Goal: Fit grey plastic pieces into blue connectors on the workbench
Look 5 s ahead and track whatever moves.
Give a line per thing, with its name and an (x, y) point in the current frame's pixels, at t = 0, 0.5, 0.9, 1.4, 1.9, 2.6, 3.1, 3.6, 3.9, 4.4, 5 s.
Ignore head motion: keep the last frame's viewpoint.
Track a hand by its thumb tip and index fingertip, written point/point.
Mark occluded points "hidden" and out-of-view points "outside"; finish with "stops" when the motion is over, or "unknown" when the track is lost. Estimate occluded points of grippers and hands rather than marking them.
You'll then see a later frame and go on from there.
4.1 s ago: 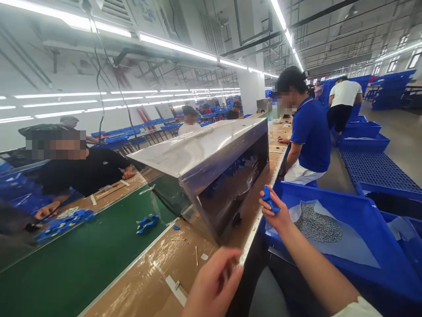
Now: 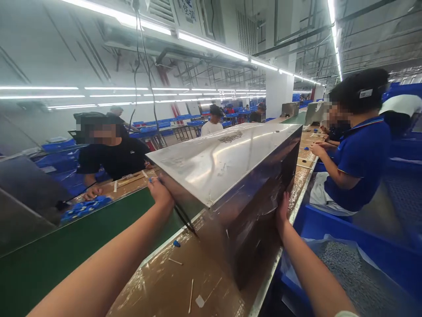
stainless steel hood: (231, 194) (228, 187) (201, 211) stops
blue plastic connector: (152, 180) (111, 209) (39, 261) outside outside outside outside outside outside outside outside
left hand: (152, 178)/(157, 178) (152, 178)/(161, 175) (55, 254)/(64, 262) outside outside outside outside outside outside outside outside

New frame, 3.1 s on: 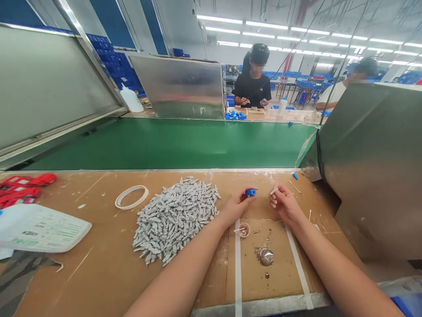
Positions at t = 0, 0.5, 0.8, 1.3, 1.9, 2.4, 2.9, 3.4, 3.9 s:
blue plastic connector: (251, 192) (253, 197) (253, 198) (253, 199) (254, 197) (254, 197) (254, 199) stops
small grey plastic piece: (274, 190) (274, 192) (267, 196) (263, 198) (284, 212) (271, 251) (271, 200) (266, 198) (263, 201)
left hand: (256, 197)/(258, 190) (260, 203)/(258, 197) (259, 204)/(258, 198) (259, 204)/(258, 200) (260, 201)/(257, 195) (260, 203)/(259, 197) (261, 205)/(260, 200) stops
right hand: (275, 192)/(275, 190) (276, 192)/(274, 194) (269, 196)/(269, 197) (263, 200)/(262, 202) (285, 209)/(286, 211) (279, 255)/(277, 256) (274, 200)/(275, 202) (268, 198)/(269, 198) (263, 201)/(264, 202)

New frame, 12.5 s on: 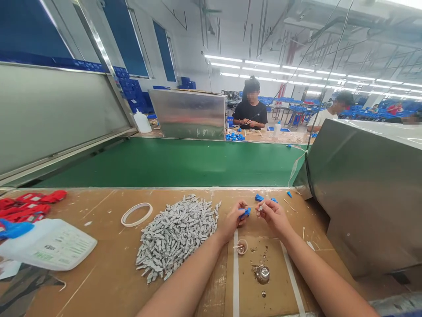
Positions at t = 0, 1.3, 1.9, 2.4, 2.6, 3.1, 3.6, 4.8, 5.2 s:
small grey plastic piece: (260, 208) (260, 214) (263, 210) (263, 211) (263, 213) (259, 215) (259, 218) (274, 228) (267, 263)
left hand: (247, 207)/(248, 207) (253, 223)/(252, 215) (251, 217)/(247, 213) (249, 217)/(249, 214) (249, 219)/(250, 213) (251, 220)/(250, 219) (252, 221)/(252, 223) (253, 217)/(252, 218) (255, 217)/(255, 214)
right hand: (262, 204)/(258, 205) (261, 218)/(261, 214) (264, 211)/(262, 211) (265, 210)/(262, 213) (264, 213)/(261, 213) (265, 219)/(261, 216) (266, 223)/(256, 220) (277, 229)/(274, 229) (275, 269)/(268, 267)

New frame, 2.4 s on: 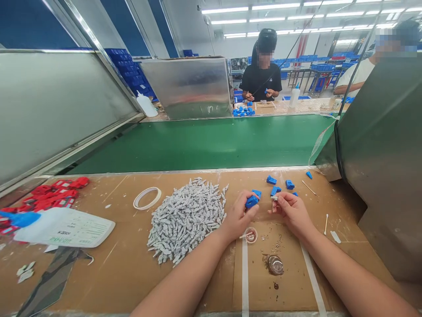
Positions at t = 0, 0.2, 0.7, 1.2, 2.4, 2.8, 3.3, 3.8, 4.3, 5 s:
blue plastic connector: (252, 202) (253, 203) (255, 204) (258, 208) (257, 200) (257, 198) (257, 197) (260, 204) (261, 204) (255, 187)
small grey plastic piece: (274, 198) (275, 201) (270, 205) (269, 208) (288, 222) (278, 259) (282, 262) (269, 202) (267, 203) hidden
left hand: (257, 205)/(258, 201) (257, 208)/(259, 201) (259, 209)/(259, 206) (261, 210)/(261, 210) (262, 205)/(262, 205) (264, 204)/(265, 200) (264, 203)/(260, 197) (268, 212)/(264, 204) (268, 211)/(266, 204) (258, 191)/(257, 186)
right hand: (277, 199)/(273, 200) (275, 202)/(273, 200) (278, 209)/(271, 207) (279, 214)/(266, 211) (293, 224)/(289, 223) (288, 268)/(280, 264) (291, 263)/(283, 262) (274, 202)/(272, 202) (269, 205)/(265, 204) (280, 196)/(274, 187)

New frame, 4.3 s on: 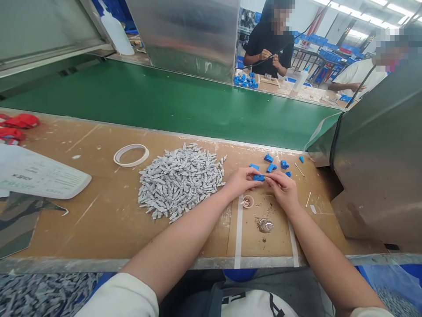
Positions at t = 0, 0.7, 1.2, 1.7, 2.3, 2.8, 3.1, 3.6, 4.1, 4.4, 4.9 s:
blue plastic connector: (258, 178) (254, 162) (250, 154) stops
blue plastic connector: (254, 166) (254, 166) (254, 170) (217, 157) (251, 168) (256, 172) (258, 179) (257, 175) (259, 177) stops
small grey plastic piece: hidden hidden hidden hidden (281, 206) (275, 224) (281, 187) (272, 175) (272, 174) (268, 175) (266, 174)
left hand: (264, 184)/(262, 178) (256, 166)/(256, 162) (252, 178)/(254, 170) (219, 146)/(216, 152) (259, 166)/(254, 170) (263, 177)/(260, 172) (265, 186)/(262, 177) (263, 179)/(262, 175) (264, 184)/(264, 178) stops
right hand: (268, 178)/(264, 178) (279, 172)/(274, 164) (279, 161)/(271, 160) (227, 163)/(227, 165) (285, 207)/(281, 205) (280, 224)/(275, 224) (285, 189)/(281, 188) (277, 174)/(274, 175) (276, 174)/(273, 174) (272, 174)/(269, 175) (269, 175)/(267, 176)

